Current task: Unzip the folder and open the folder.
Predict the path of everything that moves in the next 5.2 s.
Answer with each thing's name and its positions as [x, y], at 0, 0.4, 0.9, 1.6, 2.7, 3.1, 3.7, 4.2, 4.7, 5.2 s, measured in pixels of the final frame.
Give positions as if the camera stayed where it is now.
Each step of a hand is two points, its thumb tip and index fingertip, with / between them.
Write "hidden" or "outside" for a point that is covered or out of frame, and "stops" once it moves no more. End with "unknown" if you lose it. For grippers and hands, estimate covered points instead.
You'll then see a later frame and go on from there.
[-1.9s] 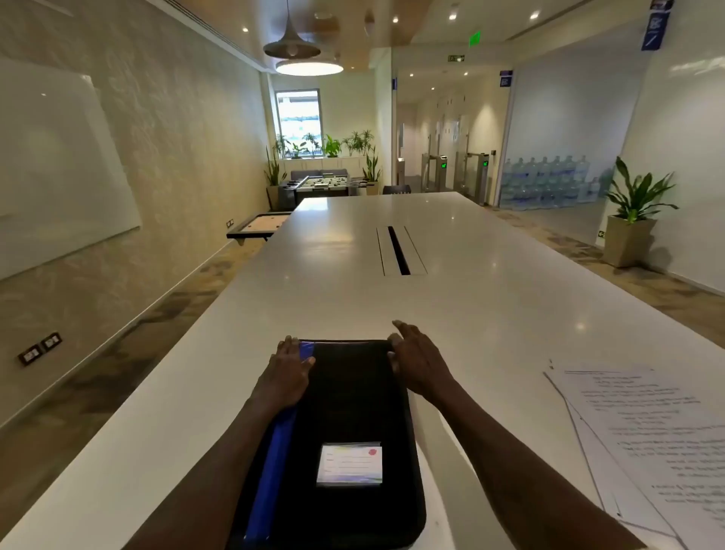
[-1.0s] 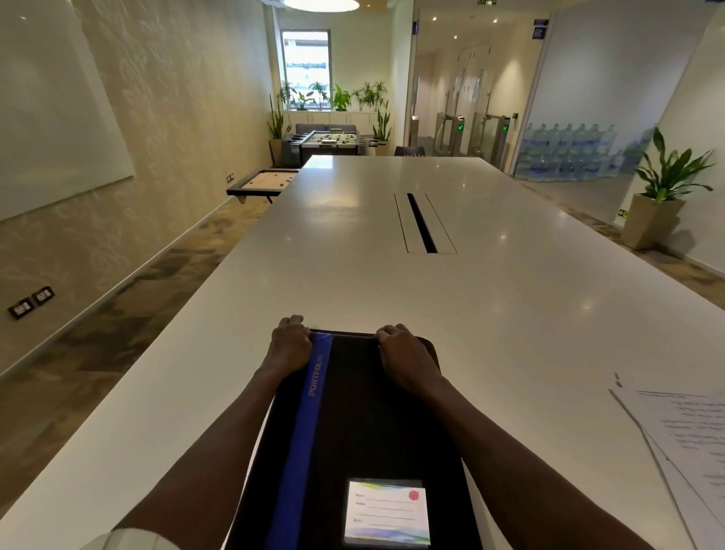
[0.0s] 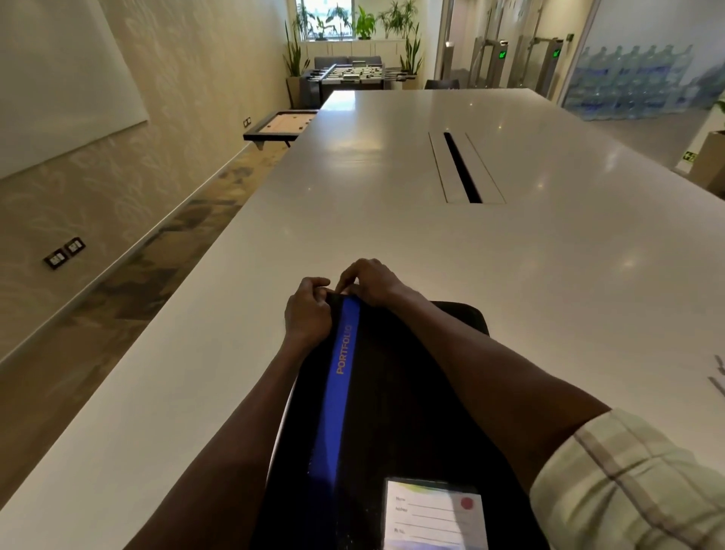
black zip folder with blue stripe: [391, 420] [390, 419] [391, 418] [396, 419] [393, 418] [396, 420] [391, 429] [394, 438] [396, 449] [403, 460]
left hand: [317, 290]/[325, 281] [317, 292]/[318, 283] [324, 289]/[332, 287] [369, 292]/[372, 296] [377, 296]/[372, 297] [380, 299]/[373, 292] [438, 370]/[425, 334] [439, 374]/[424, 337] [449, 440]/[435, 391] [448, 442]/[434, 390]
right hand: [351, 288]/[339, 291] [375, 290]/[364, 294] [411, 295]/[398, 299] [447, 297]/[434, 301] [505, 340]/[495, 337] [514, 379]/[500, 375] [518, 411]/[507, 406] [531, 467]/[516, 458] [532, 482]/[520, 476] outside

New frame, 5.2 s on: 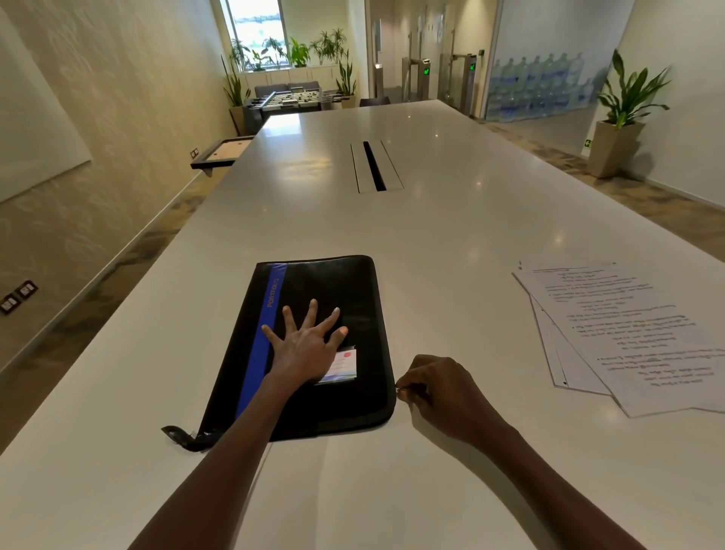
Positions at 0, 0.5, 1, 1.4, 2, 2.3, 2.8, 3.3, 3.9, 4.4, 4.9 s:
left hand: [342, 331]/[335, 306] [342, 332]/[335, 305] [361, 403]/[357, 406] [354, 425]/[362, 436] [350, 434]/[353, 444] [303, 445]/[307, 459] [275, 443]/[275, 454] [238, 449]/[241, 462] [171, 460]/[175, 468] [277, 449]/[238, 386] [311, 433]/[267, 384]
right hand: [404, 391]/[393, 391] [363, 432]/[366, 442] [361, 431]/[357, 441] [361, 443]/[347, 430] [387, 436]/[372, 410] [394, 426]/[376, 411] [384, 433]/[372, 407] [390, 439]/[374, 412] [393, 438]/[374, 413] [376, 440]/[371, 415] [354, 417]/[372, 359]

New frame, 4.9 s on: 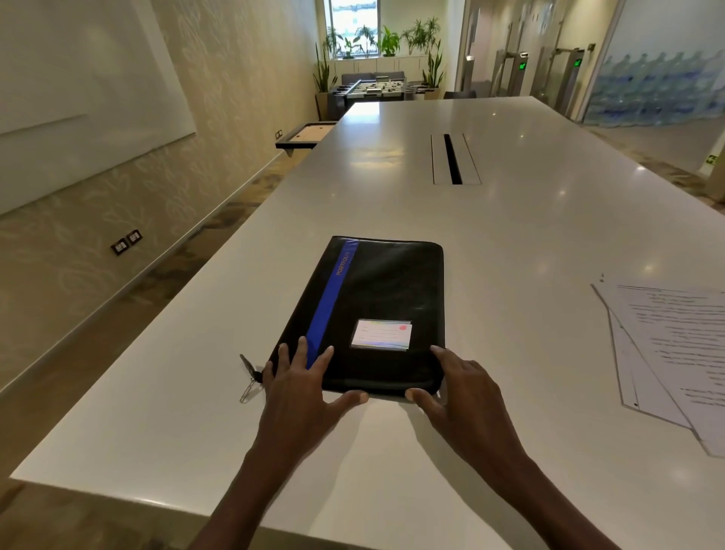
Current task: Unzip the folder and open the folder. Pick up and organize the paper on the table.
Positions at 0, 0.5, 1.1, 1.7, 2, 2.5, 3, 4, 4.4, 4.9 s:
black zip folder with blue stripe: [370, 308] [365, 301] [327, 294] [299, 302] [294, 304] [290, 301] [308, 289] stops
stack of handwritten white papers: [674, 354] [674, 354] [674, 354] [674, 354] [674, 354] [674, 354] [674, 354] outside outside outside
left hand: [366, 391]/[330, 342] [333, 355]/[319, 335] [253, 326]/[265, 355] [217, 339]/[226, 356] [212, 345]/[221, 357] [232, 340]/[210, 351] [360, 293]/[326, 270] [669, 333]/[613, 310] [679, 333]/[624, 316] [671, 334]/[639, 330]
right hand: [407, 386]/[431, 338] [401, 360]/[422, 311] [383, 393]/[402, 346] [384, 392]/[401, 347] [382, 389]/[398, 346] [377, 387]/[396, 337] [424, 342]/[454, 292] [694, 340]/outside [723, 367]/outside [720, 365]/outside

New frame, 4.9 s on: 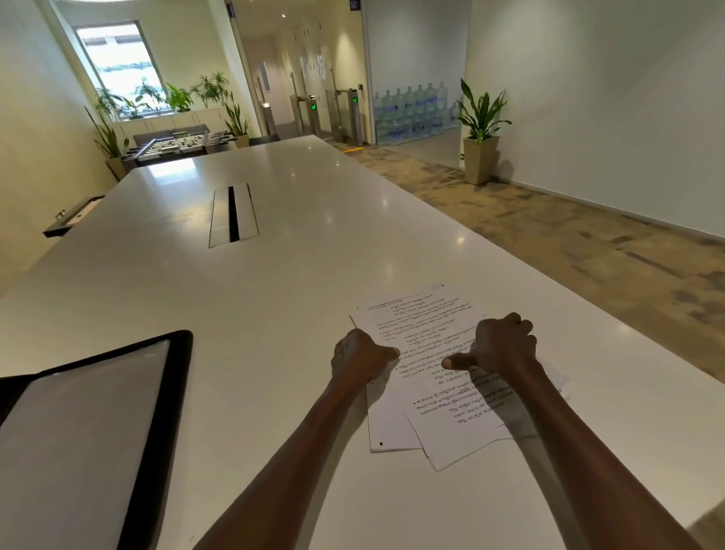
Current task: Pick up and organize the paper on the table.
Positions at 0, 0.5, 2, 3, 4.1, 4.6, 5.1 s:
stack of handwritten white papers: [439, 369] [440, 368] [438, 369] [433, 260] [405, 289] [406, 286] [401, 285]
left hand: [400, 350]/[379, 355] [407, 343]/[366, 333] [394, 348]/[384, 340] [366, 258]/[355, 250] [366, 264]/[343, 249] [373, 275]/[351, 264] [379, 296]/[362, 283]
right hand: [440, 361]/[486, 347] [448, 359]/[486, 349] [463, 353]/[488, 346] [475, 264]/[488, 241] [446, 281]/[458, 257] [445, 284]/[450, 260] [435, 309]/[440, 288]

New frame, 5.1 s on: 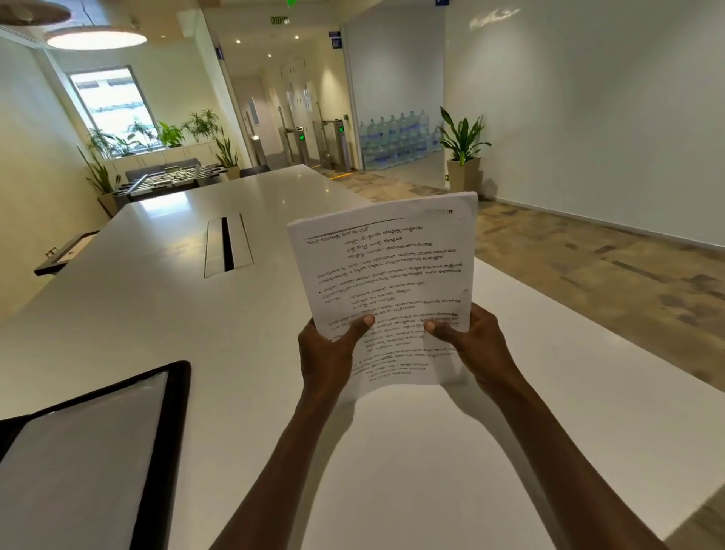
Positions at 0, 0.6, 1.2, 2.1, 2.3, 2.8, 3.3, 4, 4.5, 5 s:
stack of handwritten white papers: [391, 304] [348, 248] [384, 320] [378, 320] [376, 325] [386, 316] [367, 285] [361, 276] [378, 298] [383, 300]
left hand: [372, 316]/[355, 305] [336, 280]/[314, 277] [311, 300]/[294, 287] [306, 320]/[295, 308] [313, 343]/[302, 326] [308, 330]/[284, 318] [345, 320]/[327, 297] [323, 281]/[315, 262] [344, 314]/[340, 298] [338, 320]/[328, 308]
right hand: [426, 325]/[430, 305] [427, 309]/[430, 289] [448, 308]/[449, 292] [440, 307]/[442, 290] [436, 324]/[438, 311] [441, 330]/[444, 313] [424, 324]/[426, 307] [434, 303]/[448, 277] [416, 337]/[416, 316] [415, 308]/[420, 291]

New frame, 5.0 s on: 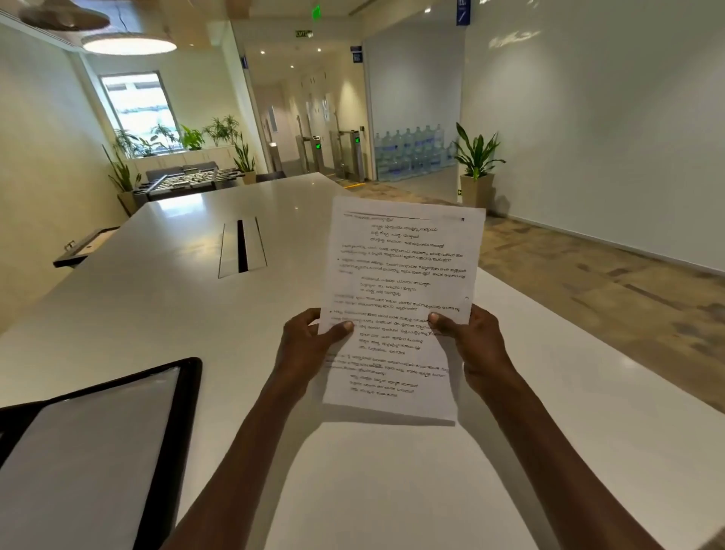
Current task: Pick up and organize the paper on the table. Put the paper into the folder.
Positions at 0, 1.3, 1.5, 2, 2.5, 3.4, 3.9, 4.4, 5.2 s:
stack of handwritten white papers: [397, 308] [396, 304] [395, 298] [389, 307] [394, 318] [387, 339] [386, 337] [355, 332] [177, 380]
left hand: [352, 325]/[341, 313] [327, 318]/[324, 304] [333, 313]/[327, 298] [325, 321]/[321, 305] [323, 330]/[325, 312] [330, 333]/[321, 321] [338, 350]/[325, 330] [298, 351]/[290, 332] outside
right hand: [428, 318]/[433, 301] [464, 320]/[467, 292] [466, 309]/[469, 286] [463, 302]/[465, 279] [466, 292]/[470, 253] [452, 327]/[456, 300] [445, 342]/[447, 323] [418, 328]/[418, 308] [252, 373]/[255, 346]

